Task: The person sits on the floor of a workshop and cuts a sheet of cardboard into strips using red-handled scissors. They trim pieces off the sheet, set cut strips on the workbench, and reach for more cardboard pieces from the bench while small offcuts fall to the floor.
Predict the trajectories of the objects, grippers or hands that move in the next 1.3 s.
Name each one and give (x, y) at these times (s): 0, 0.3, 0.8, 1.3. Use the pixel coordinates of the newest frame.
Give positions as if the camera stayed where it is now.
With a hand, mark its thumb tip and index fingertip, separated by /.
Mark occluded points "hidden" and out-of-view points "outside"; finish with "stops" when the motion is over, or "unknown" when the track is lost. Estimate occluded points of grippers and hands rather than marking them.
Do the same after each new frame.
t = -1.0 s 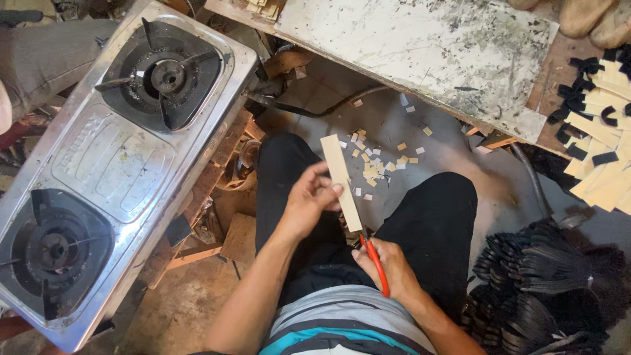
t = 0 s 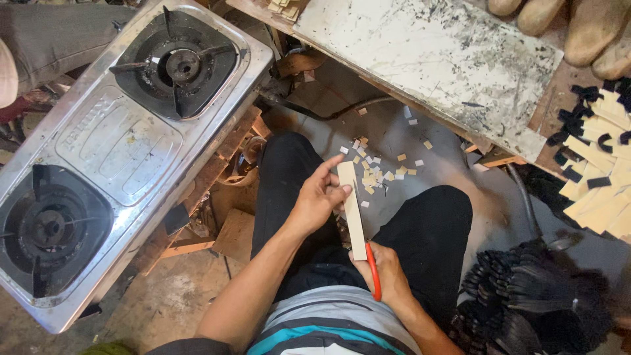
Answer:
beige cardboard strip: (353, 210) (361, 230) (362, 229) (314, 89)
red-handled scissors: (369, 252) (373, 246) (374, 244) (378, 227)
left hand: (348, 190)/(340, 158) (358, 207)/(357, 176) (356, 206)/(353, 176) (295, 119)/(295, 107)
right hand: (352, 255)/(356, 256) (356, 251)/(359, 253) (358, 249)/(360, 251) (364, 236)/(370, 249)

